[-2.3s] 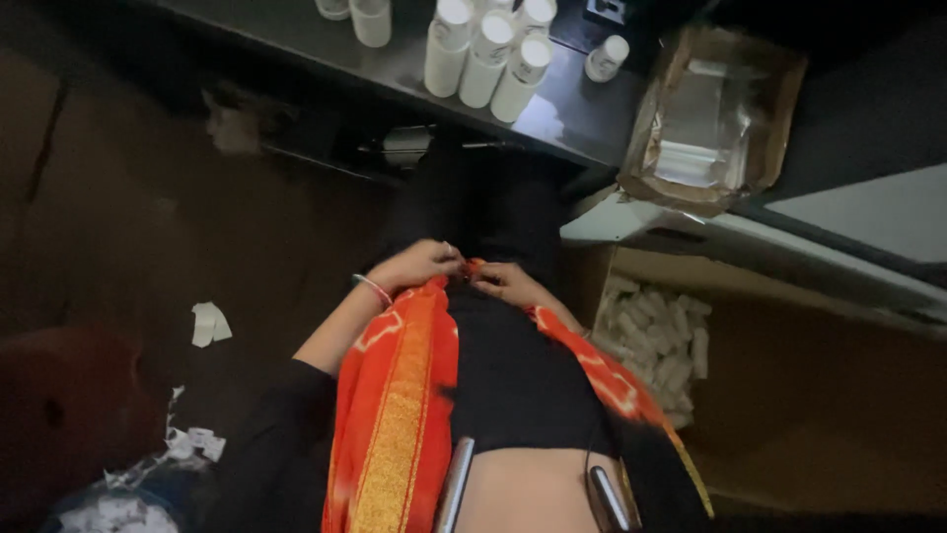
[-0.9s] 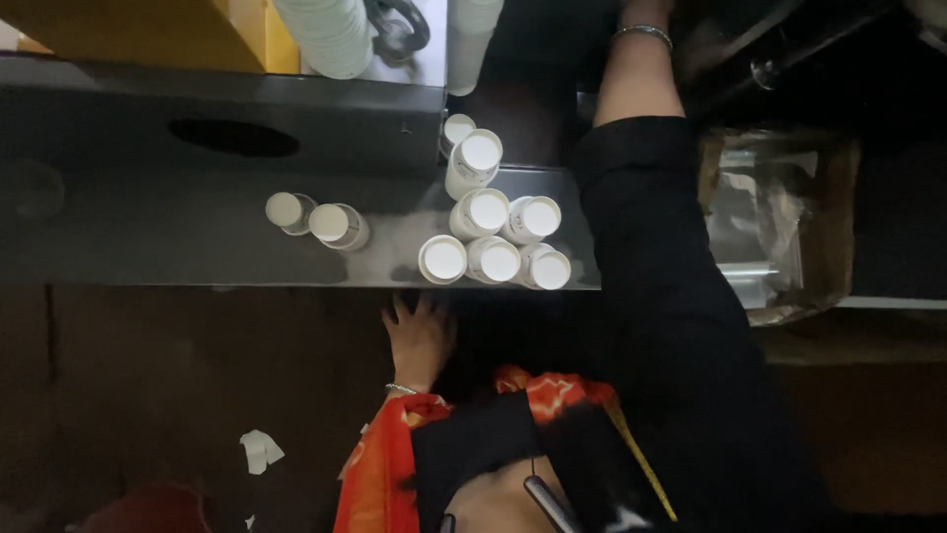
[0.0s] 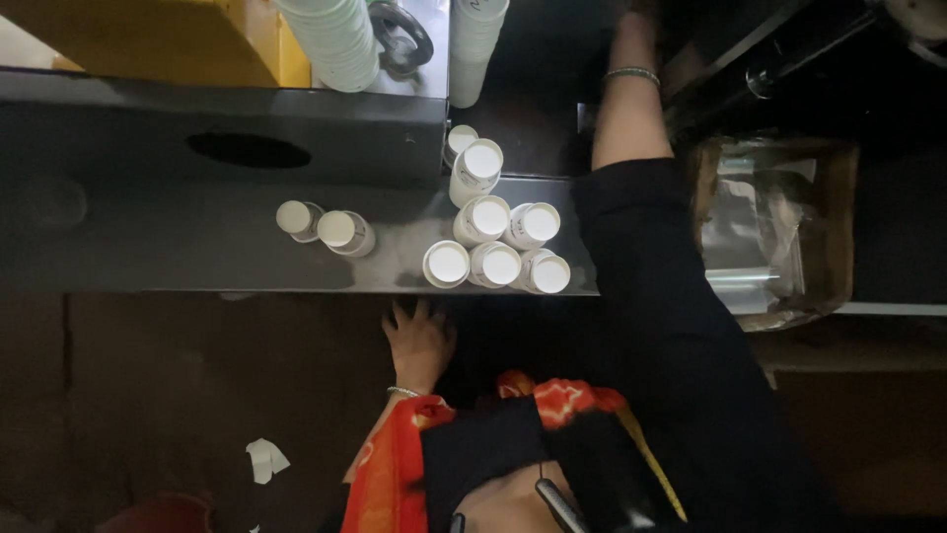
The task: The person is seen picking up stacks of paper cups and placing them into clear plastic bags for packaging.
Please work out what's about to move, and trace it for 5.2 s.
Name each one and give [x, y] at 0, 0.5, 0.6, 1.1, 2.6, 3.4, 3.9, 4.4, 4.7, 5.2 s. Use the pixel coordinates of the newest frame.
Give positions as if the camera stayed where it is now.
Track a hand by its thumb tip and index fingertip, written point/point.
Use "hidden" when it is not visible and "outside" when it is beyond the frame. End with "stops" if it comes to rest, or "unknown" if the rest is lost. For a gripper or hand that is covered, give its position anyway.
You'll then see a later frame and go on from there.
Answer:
crumpled white paper scraps: hidden hidden hidden [518, 116] [491, 172] [540, 230] [496, 379] [492, 387] [498, 415] [501, 430]
left hand: [450, 325]/[439, 305] [439, 330]/[427, 309] [437, 332]/[424, 314] [429, 347]/[415, 330] [393, 359]/[376, 342] [392, 351]/[381, 335] [492, 323]/[519, 325] [490, 325]/[501, 327] [514, 372]/[520, 369] [519, 446]/[527, 418]

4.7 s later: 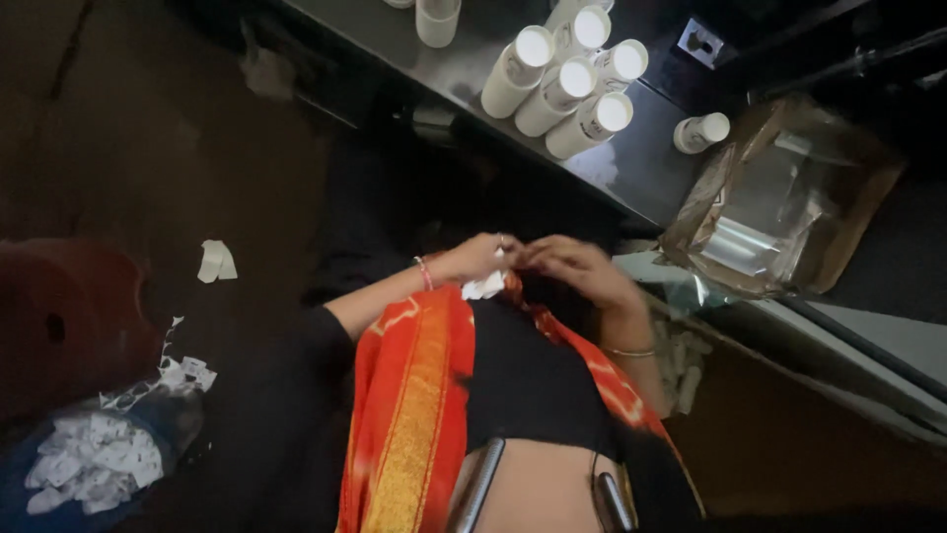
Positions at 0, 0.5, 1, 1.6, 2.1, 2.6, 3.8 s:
crumpled white paper scraps: [482, 286] [481, 297] [465, 287] [450, 237] [455, 242] [459, 247] hidden
left hand: [520, 255]/[525, 257] [491, 318]/[508, 301] [480, 292]/[485, 282] [475, 207]/[456, 220] [465, 205]/[479, 227] [468, 230]/[476, 225] [123, 198]/[140, 198]
right hand: [545, 263]/[533, 256] [630, 69]/[624, 50] [626, 90]/[640, 69] [590, 194]/[601, 172] [458, 242]/[453, 232] [462, 245]/[455, 232] [485, 256]/[483, 251]

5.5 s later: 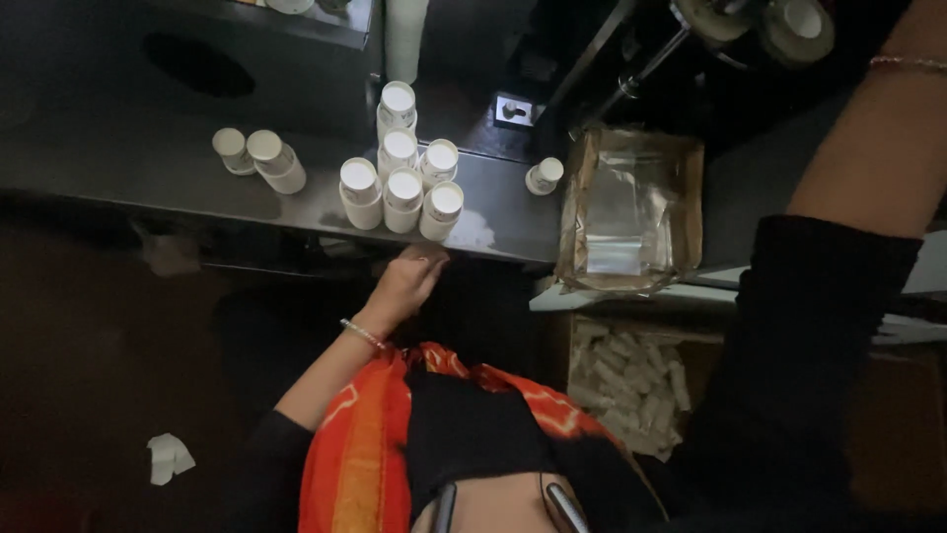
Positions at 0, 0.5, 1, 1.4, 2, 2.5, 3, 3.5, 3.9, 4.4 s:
stack of white paper cups: [440, 212] [453, 179] [426, 130] stops
tall stack of white paper cups: hidden hidden hidden [385, 225] [475, 165] [479, 152] [463, 156] [448, 147] [449, 146] [553, 124]
left hand: [441, 265]/[445, 257] [476, 228]/[474, 226] [471, 225]/[473, 223] [302, 159]/[362, 144] [462, 212]/[446, 181] [450, 206]/[435, 171] [437, 203]/[422, 179] [430, 188]/[425, 190] [439, 182]/[437, 195] [456, 196]/[440, 212]

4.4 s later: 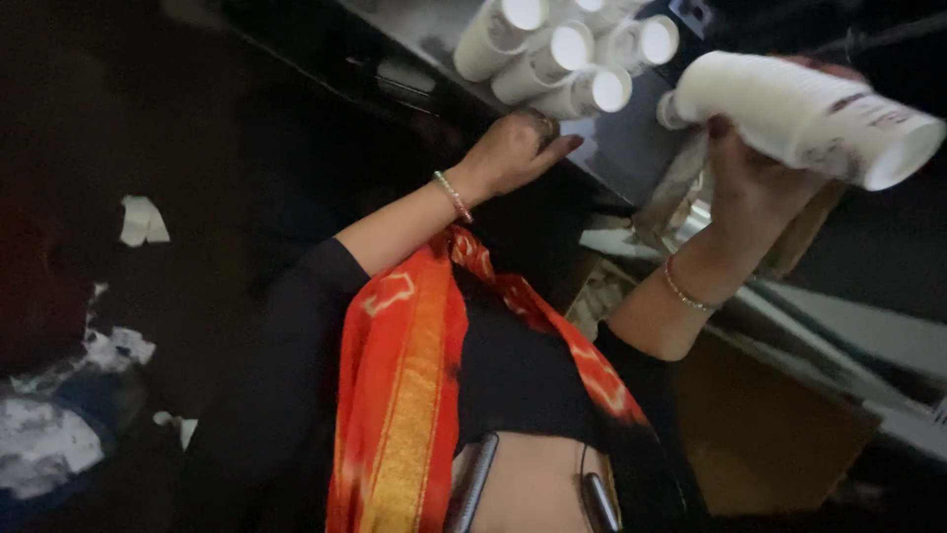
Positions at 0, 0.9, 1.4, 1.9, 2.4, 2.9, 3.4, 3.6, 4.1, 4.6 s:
tall stack of white paper cups: [799, 118] [581, 113] [574, 114] [602, 129] [608, 104] stops
short stack of white paper cups: hidden hidden hidden hidden [674, 131] [596, 166] [590, 171] [593, 177] stops
left hand: [572, 139]/[543, 148] [500, 166]/[496, 163] [531, 145]/[525, 138] [578, 152]/[562, 162] [566, 164]/[547, 163] [590, 178]/[578, 152] [588, 194]/[589, 158] stops
right hand: [707, 115]/[807, 82] [545, 146]/[562, 120] [574, 151]/[588, 116] [598, 150]/[631, 112] [653, 144]/[697, 114] [580, 180]/[611, 150] [739, 70]/[740, 53] unknown

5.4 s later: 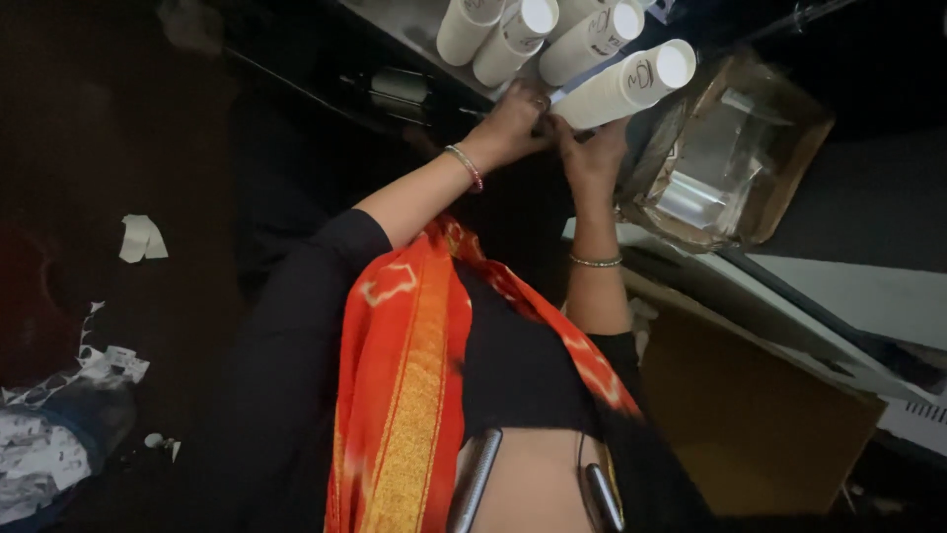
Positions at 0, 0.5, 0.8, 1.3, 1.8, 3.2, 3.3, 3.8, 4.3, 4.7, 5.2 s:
tall stack of white paper cups: [621, 86] [618, 97] [597, 86] [564, 62] [549, 52] outside stops
medium stack of white paper cups: hidden hidden hidden hidden hidden hidden [377, 20] [564, 58] [537, 58] [534, 57] [529, 61]
left hand: [551, 138]/[546, 115] [559, 142]/[553, 107] [536, 132]/[524, 110] [522, 99]/[504, 111] [522, 93]/[518, 113] unknown
right hand: [554, 119]/[603, 93] [607, 129]/[644, 80] [576, 105]/[623, 61] [550, 88]/[597, 38] [542, 80]/[590, 32] [538, 144]/[547, 124] [530, 137]/[541, 112] [545, 95]/[593, 40] [538, 101]/[576, 49] [534, 97]/[571, 49] [532, 96]/[563, 52]

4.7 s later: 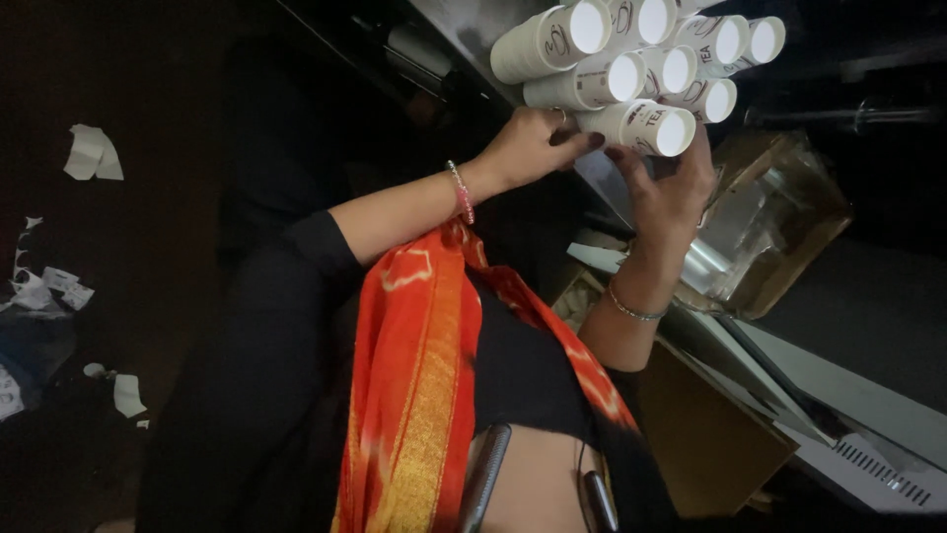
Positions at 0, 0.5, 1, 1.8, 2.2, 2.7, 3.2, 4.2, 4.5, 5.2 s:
medium stack of white paper cups: [639, 127] [633, 131] [628, 131] [653, 116] [653, 116] [653, 116] [653, 116] [653, 116] [600, 144] [599, 270]
few nested white paper cups: hidden hidden hidden [507, 170] [508, 7] outside stops
clear plastic bag: hidden hidden hidden [755, 208] [767, 231] [648, 181] [745, 267] [711, 207] [681, 126] [637, 232]
left hand: [595, 140]/[575, 149] [588, 139]/[576, 152] [595, 145]/[580, 161] [511, 183]/[504, 153] [503, 21]/outside [570, 129]/[566, 148] [595, 184]/[616, 169] [631, 126]/[642, 125] [558, 121]/[560, 116] [611, 225]/[625, 207]
right hand: [610, 146]/[659, 107] [609, 144]/[650, 108] [607, 144]/[649, 108] [597, 210]/[600, 191] [750, 212]/[750, 192] [674, 202]/[665, 198] [634, 208]/[626, 185] [719, 129]/[725, 122] [612, 132]/[620, 114] [699, 186]/[708, 187]

